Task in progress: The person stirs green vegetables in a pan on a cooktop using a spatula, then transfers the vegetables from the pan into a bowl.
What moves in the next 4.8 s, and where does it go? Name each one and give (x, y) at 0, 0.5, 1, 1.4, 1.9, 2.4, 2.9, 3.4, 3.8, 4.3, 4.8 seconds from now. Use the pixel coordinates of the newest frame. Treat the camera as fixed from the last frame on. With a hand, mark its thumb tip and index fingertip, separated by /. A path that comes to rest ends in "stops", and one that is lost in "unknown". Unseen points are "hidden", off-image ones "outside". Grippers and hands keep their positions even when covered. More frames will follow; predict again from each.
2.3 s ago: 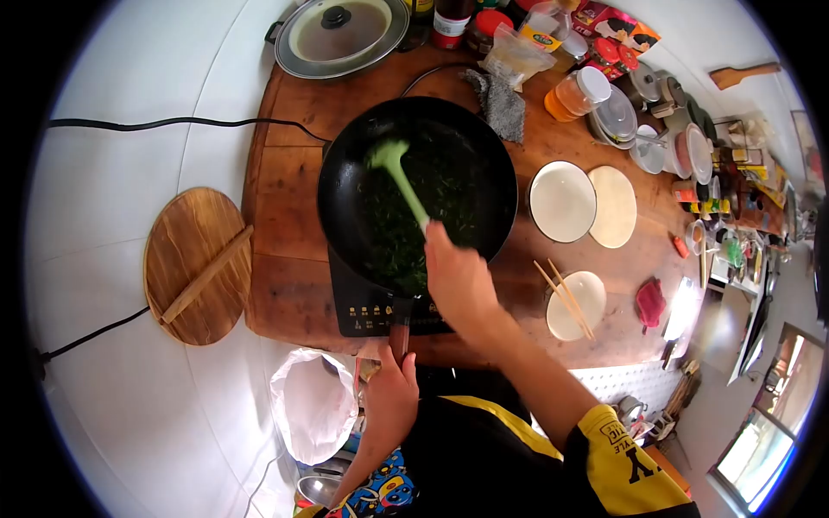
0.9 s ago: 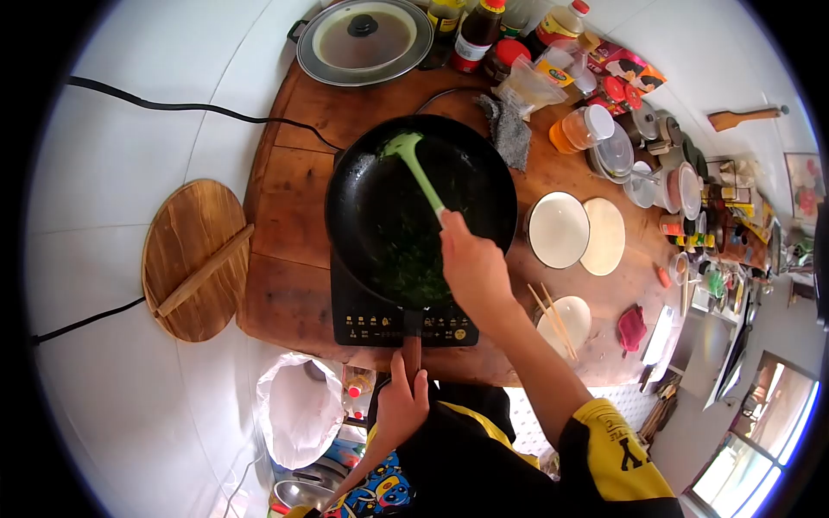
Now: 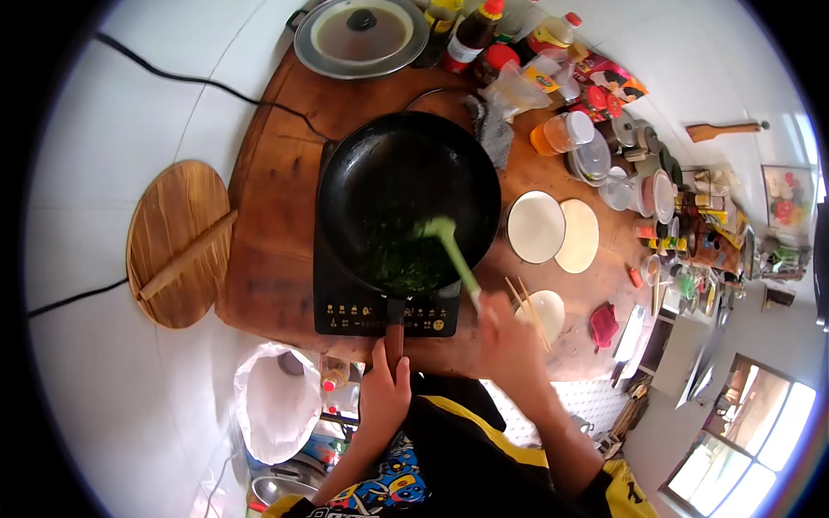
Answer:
black wok with brown handle: (408, 205) (412, 205) (424, 207) (427, 208) (424, 208) (413, 217) (461, 285) (509, 311) (505, 313) (487, 310) (499, 301)
green spatula with white handle end: (465, 273) (450, 290) (458, 291) (458, 291) (458, 291) (449, 303) (522, 383) (568, 381) (571, 374) (587, 348) (551, 371)
pair of wooden chopsticks: (530, 312) (530, 312) (533, 301) (526, 208) (534, 211) (569, 233) (569, 233) (569, 233) (569, 233) (569, 233) hidden
left hand: (403, 361)/(384, 342) (413, 336)/(403, 336) (412, 330)/(400, 336) (412, 328)/(398, 338) (415, 329)/(401, 335) (401, 345)/(395, 347) (461, 424)/(454, 426) (523, 418)/(516, 422) (529, 418)/(521, 420) (513, 416)/(503, 416) (509, 410)/(497, 414)
right hand: (484, 313)/(486, 307) (471, 333)/(471, 313) (537, 334)/(543, 333) (540, 241)/(542, 241) (546, 246)/(551, 233) (467, 345)/(475, 313) (545, 407)/(545, 383) (588, 395)/(585, 380) (594, 384)/(591, 372) (602, 379)/(604, 359) (573, 382)/(571, 371)

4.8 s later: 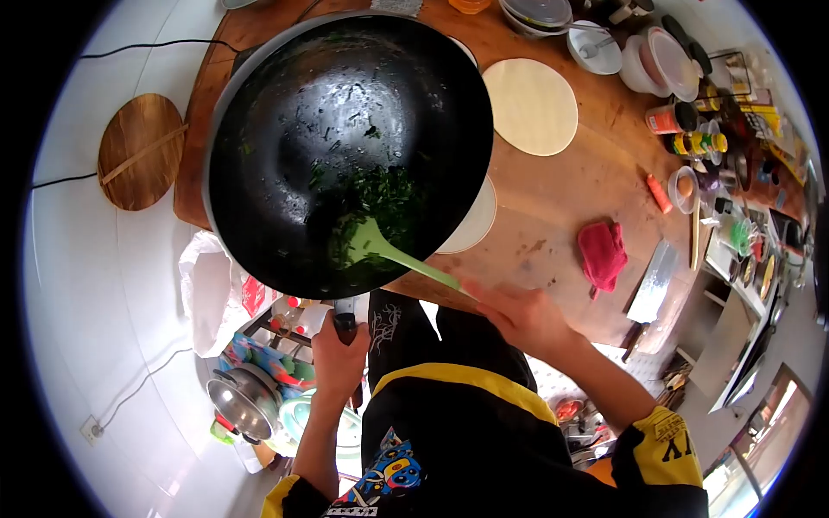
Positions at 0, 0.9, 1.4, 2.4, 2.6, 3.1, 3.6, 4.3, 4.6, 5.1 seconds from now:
black wok with brown handle: (348, 155) (361, 144) (376, 141) (382, 145) (380, 144) (370, 146) (372, 139) (380, 143) stops
green spatula with white handle end: (440, 277) (466, 257) (513, 217) (491, 241) (493, 243) (502, 229) (499, 250) (506, 244) (491, 254) (509, 263)
left hand: (363, 324)/(351, 325) (353, 316)/(337, 316) (373, 324)/(354, 326) (355, 312)/(339, 296) (354, 309)/(337, 293) (352, 305)/(334, 299) (346, 305)/(330, 299) (343, 307)/(327, 289) (346, 305)/(333, 305) (344, 308)/(330, 291)
right hand: (483, 308)/(468, 280) (512, 295)/(496, 268) (543, 286)/(549, 246) (515, 292)/(521, 259) (518, 296)/(525, 263) (521, 282)/(530, 248) (516, 300)/(523, 269) (525, 297)/(530, 266) (509, 301)/(516, 272) (526, 320)/(536, 289)

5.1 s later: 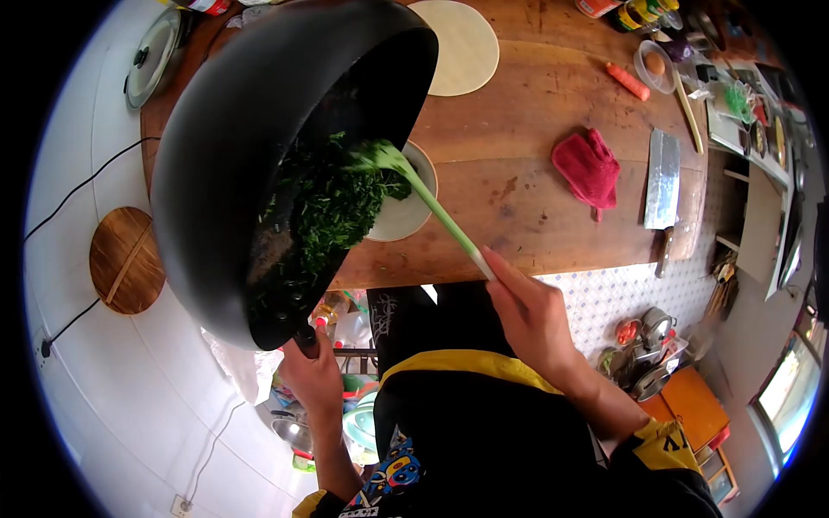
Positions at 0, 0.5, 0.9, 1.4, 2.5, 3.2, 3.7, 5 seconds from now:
black wok with brown handle: (289, 166) (282, 165) (288, 159) (288, 157) (285, 158) (292, 155) (290, 150) (294, 144)
green spatula with white handle end: (453, 228) (439, 229) (451, 228) (478, 239) (434, 200) (468, 248) (442, 235) (455, 237)
left hand: (318, 330)/(301, 319) (319, 328)/(309, 333) (323, 325)/(306, 317) (326, 321)/(311, 318) (320, 322)/(297, 310) (321, 319)/(300, 307) (320, 317)/(299, 309) (327, 311)/(306, 299)
right hand: (492, 287)/(490, 248) (474, 272)/(469, 242) (487, 278)/(483, 244) (513, 293)/(512, 257) (470, 249)/(467, 211) (503, 297)/(500, 262) (480, 277)/(472, 245) (491, 283)/(486, 246)

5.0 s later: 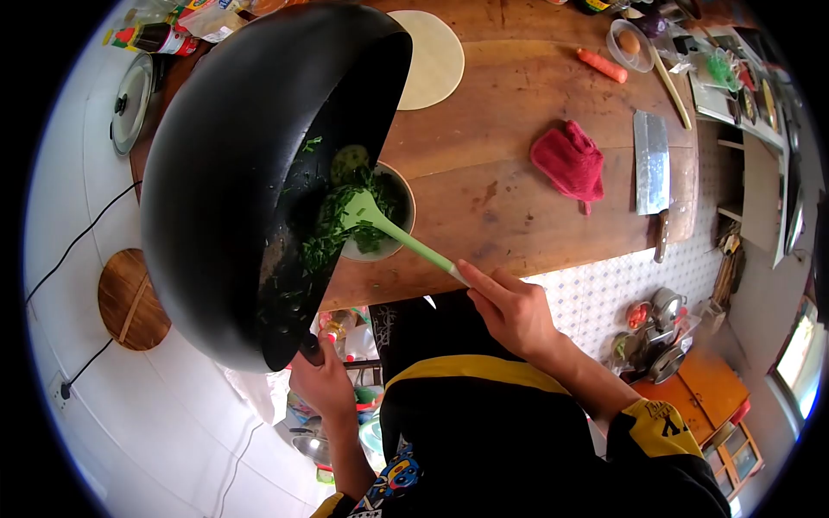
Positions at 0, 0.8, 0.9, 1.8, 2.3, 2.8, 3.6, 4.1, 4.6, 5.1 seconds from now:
black wok with brown handle: (269, 181) (272, 177) (272, 178) (266, 187) (277, 186) (262, 194) (208, 254) (199, 288) (167, 273) (144, 271)
green spatula with white handle end: (431, 255) (435, 260) (431, 255) (424, 274) (440, 259) (472, 288) (415, 249) (454, 271) (114, 310) (132, 348)
left hand: (321, 336)/(300, 326) (318, 335)/(297, 323) (318, 336)/(297, 324) (309, 338)/(301, 339) (303, 340)/(299, 343) (307, 349)/(295, 347) (304, 385)/(304, 392) (287, 403)/(285, 409) (244, 404)/(242, 405) (211, 403)/(213, 400)
right hand: (473, 296)/(462, 261) (482, 298)/(470, 269) (474, 292)/(460, 261) (468, 311)/(455, 280) (482, 294)/(471, 268) (522, 323)/(509, 299) (468, 287)/(448, 255) (507, 322)/(494, 304) (148, 359)/(121, 325) (155, 408)/(151, 377)

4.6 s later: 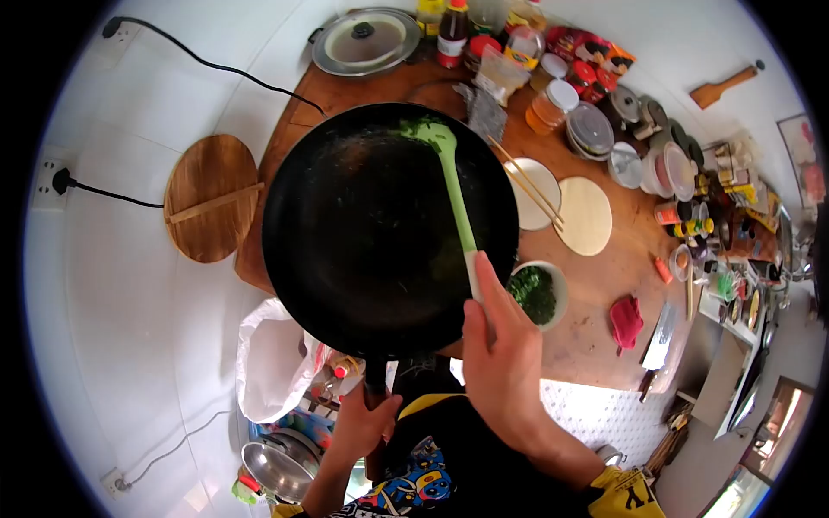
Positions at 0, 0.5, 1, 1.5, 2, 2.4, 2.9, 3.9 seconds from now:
black wok with brown handle: (390, 231) (357, 202) (415, 182) (426, 183) (376, 174) (368, 175) (389, 170) (425, 174)
green spatula with white handle end: (465, 233) (384, 272) (331, 276) (412, 241) (545, 266) (439, 145) (404, 187) (414, 251)
left hand: (398, 398)/(387, 398) (359, 382)/(349, 379) (381, 388)/(367, 362) (364, 399)/(348, 382) (356, 371)/(348, 368) (341, 376)/(336, 363) (351, 381)/(342, 373) (369, 384)/(357, 374)
right hand: (472, 307)/(482, 256) (415, 361)/(419, 323) (336, 354)/(349, 318) (515, 289)/(548, 275) (576, 314)/(590, 327) (475, 189)/(513, 202) (435, 248)/(442, 288) (453, 324)/(468, 338)

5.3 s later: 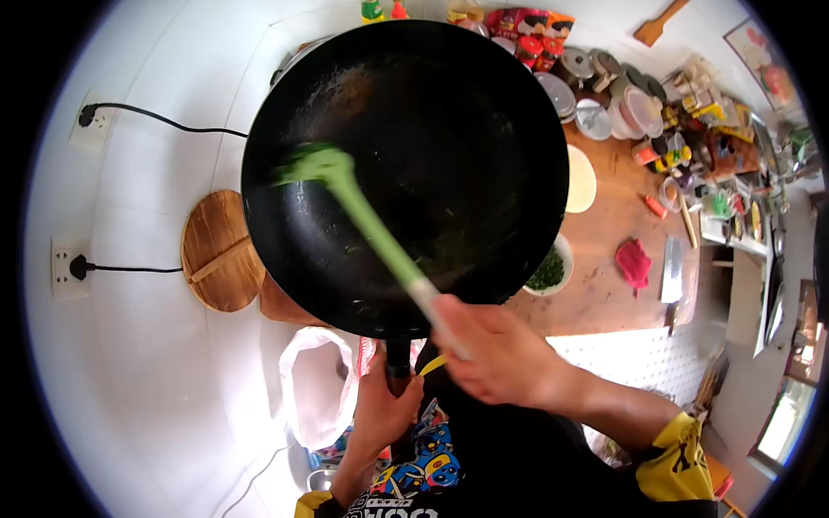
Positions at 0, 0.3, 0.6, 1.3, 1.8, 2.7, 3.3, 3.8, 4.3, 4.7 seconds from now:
black wok with brown handle: (404, 179) (400, 181) (431, 178) (440, 171) (408, 188) (374, 201) (364, 183) (366, 184) (355, 187) (343, 191)
green spatula with white handle end: (399, 263) (457, 341) (437, 264) (491, 296) (495, 336) (486, 332) (461, 312) (483, 296) (480, 304) (511, 292)
left hand: (420, 377)/(409, 370) (423, 378)/(412, 372) (431, 381)/(422, 368) (439, 373)/(427, 364) (422, 376)/(418, 372) (408, 393)/(397, 389) (399, 372)/(388, 371) (390, 371)/(378, 369) (389, 380)/(378, 378) (382, 382)/(371, 379)
right hand: (447, 287)/(453, 352) (501, 371)/(518, 400) (481, 287)/(500, 356) (537, 315)/(550, 358) (544, 351)/(544, 368) (534, 343)/(556, 365) (506, 317)/(536, 339) (529, 291)/(558, 308) (521, 310)/(552, 323) (550, 296)/(578, 307)

